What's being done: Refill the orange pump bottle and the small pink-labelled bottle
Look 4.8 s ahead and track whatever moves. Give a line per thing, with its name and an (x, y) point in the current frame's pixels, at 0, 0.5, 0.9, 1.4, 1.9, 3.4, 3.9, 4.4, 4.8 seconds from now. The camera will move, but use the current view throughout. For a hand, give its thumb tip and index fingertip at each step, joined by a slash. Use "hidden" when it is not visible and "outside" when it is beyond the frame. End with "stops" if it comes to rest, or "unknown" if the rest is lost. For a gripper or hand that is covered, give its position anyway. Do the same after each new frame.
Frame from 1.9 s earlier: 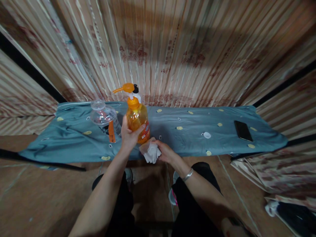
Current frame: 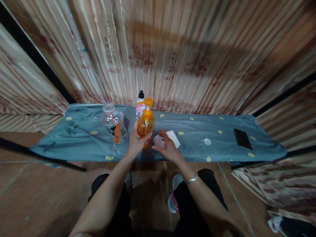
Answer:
orange pump bottle: (146, 125) (147, 126) (145, 122) (142, 118) (156, 113) (197, 112) stops
small pink-labelled bottle: (140, 108) (140, 108) (140, 108) (140, 108) (140, 108) (140, 108) (140, 108) (139, 108) (142, 117)
black bottle cap: (141, 95) (141, 95) (141, 95) (141, 95) (141, 95) (141, 95) (141, 95) (141, 95) (146, 101)
left hand: (151, 133)/(142, 120) (150, 138)/(145, 121) (150, 136)/(137, 122) (145, 134)/(135, 123) (156, 131)/(149, 119) (180, 133)/(175, 125) (154, 137)/(150, 125) (147, 136)/(139, 125) (148, 134)/(134, 120)
right hand: (152, 146)/(158, 129) (141, 146)/(149, 133) (142, 137)/(149, 127) (139, 132)/(147, 123) (147, 127)/(158, 118) unknown

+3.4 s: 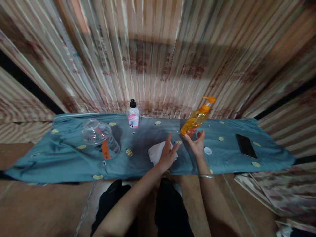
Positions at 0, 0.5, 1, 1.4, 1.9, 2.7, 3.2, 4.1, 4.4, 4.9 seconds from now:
small pink-labelled bottle: (133, 117) (133, 117) (134, 118) (136, 132) (142, 146) (143, 148) stops
black bottle cap: (133, 104) (133, 104) (133, 104) (136, 114) (148, 135) (150, 139) (147, 138) (149, 139) (151, 139) (152, 140)
left hand: (177, 144)/(172, 134) (150, 148)/(145, 135) (141, 148)/(133, 136) (143, 147)/(126, 131) (146, 154)/(137, 137) (143, 158)/(139, 139) stops

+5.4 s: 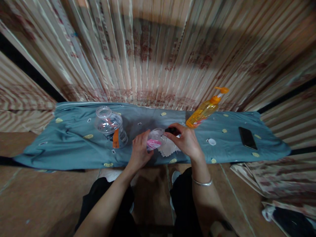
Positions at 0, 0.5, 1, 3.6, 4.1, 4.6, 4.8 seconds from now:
small pink-labelled bottle: (155, 139) (155, 140) (156, 139) (168, 124) (176, 124) (178, 125) (173, 125)
black bottle cap: (171, 131) (172, 132) (172, 132) (200, 146) stops
large clear bottle with orange handle: (111, 127) (111, 127) (111, 127) (111, 128) (116, 124) (135, 128) (149, 130)
left hand: (149, 148)/(149, 131) (149, 149)/(150, 132) (149, 149)/(150, 132) (126, 144)/(105, 132) (128, 141)/(113, 134) (145, 152)/(134, 138) (158, 158)/(148, 139)

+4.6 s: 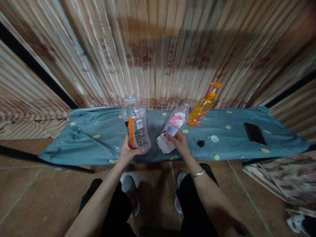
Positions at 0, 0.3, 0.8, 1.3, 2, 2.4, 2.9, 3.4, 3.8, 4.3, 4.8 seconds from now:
small pink-labelled bottle: (176, 122) (171, 122) (180, 117) (185, 118) (177, 124) (175, 129) (174, 127) (173, 127) (172, 127) (170, 126) (169, 126)
large clear bottle with orange handle: (135, 126) (147, 127) (163, 124) (167, 124) (142, 124) (145, 128) (147, 131) (143, 133) (137, 129) (141, 132) (139, 134)
left hand: (145, 148)/(135, 136) (157, 152)/(148, 137) (159, 141)/(161, 134) (158, 134)/(165, 135) (130, 133)/(139, 132) (131, 137)/(138, 134) (132, 138)/(135, 137) (129, 137)/(129, 135) (124, 136)/(130, 133) (126, 137)/(131, 136) (124, 138)/(127, 136)
right hand: (166, 134)/(168, 132) (162, 133)/(165, 131) (168, 128)/(167, 125) (170, 129)/(169, 125) (170, 135)/(174, 134) (169, 139)/(176, 131) (170, 137)/(173, 128) (168, 138)/(173, 128) (166, 137)/(172, 127) stops

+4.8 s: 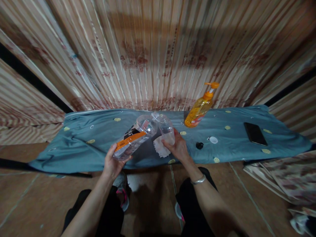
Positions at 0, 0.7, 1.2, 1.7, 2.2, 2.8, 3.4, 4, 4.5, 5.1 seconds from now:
large clear bottle with orange handle: (135, 138) (131, 138) (128, 138) (129, 137) (127, 137) (135, 141) (134, 138) (132, 138) (126, 139) (128, 139)
left hand: (118, 143)/(122, 141) (113, 144)/(113, 137) (112, 151)/(106, 135) (114, 150)/(109, 134) (114, 151)/(112, 138) (121, 152)/(120, 144) (120, 148)/(119, 142) (118, 149)/(116, 144) (110, 150)/(110, 145) (112, 149)/(113, 143)

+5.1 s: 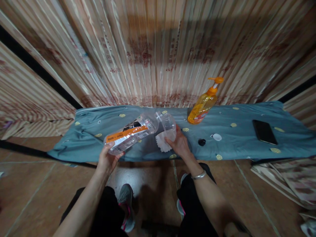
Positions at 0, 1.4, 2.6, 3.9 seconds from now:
left hand: (116, 142)/(118, 137) (116, 139)/(117, 135) (119, 141)/(112, 127) (120, 143)/(110, 128)

